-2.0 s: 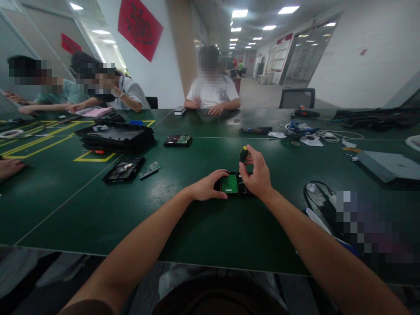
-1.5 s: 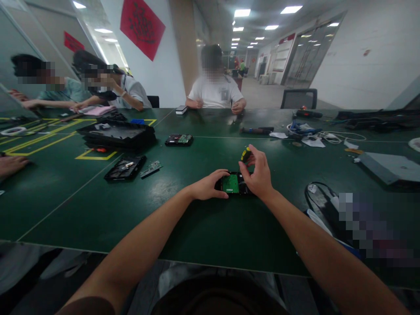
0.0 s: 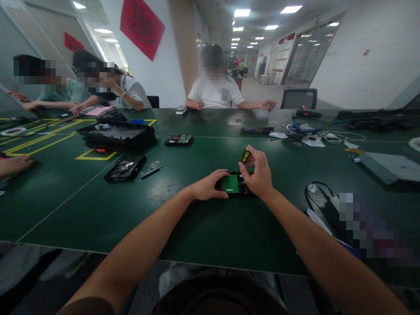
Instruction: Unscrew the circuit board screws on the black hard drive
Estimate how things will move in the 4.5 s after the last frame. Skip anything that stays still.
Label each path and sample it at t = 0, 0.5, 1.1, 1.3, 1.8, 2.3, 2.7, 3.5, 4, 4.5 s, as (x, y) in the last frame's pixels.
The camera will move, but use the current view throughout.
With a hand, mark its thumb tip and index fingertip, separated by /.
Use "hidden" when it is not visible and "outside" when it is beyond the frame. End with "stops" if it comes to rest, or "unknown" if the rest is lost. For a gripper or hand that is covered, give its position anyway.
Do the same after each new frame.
yellow and black screwdriver: (245, 157) (245, 158) (244, 158) (245, 157) (245, 158) (245, 157) (244, 158) (245, 157) (246, 158) (258, 153)
right hand: (243, 165)/(248, 145) (243, 164)/(249, 144) (243, 164)/(249, 145) (244, 164)/(249, 145) (243, 164)/(249, 145) (244, 164)/(249, 145) (244, 164)/(250, 144) (244, 164)/(250, 145) (243, 164)/(249, 146) (254, 160)/(264, 141)

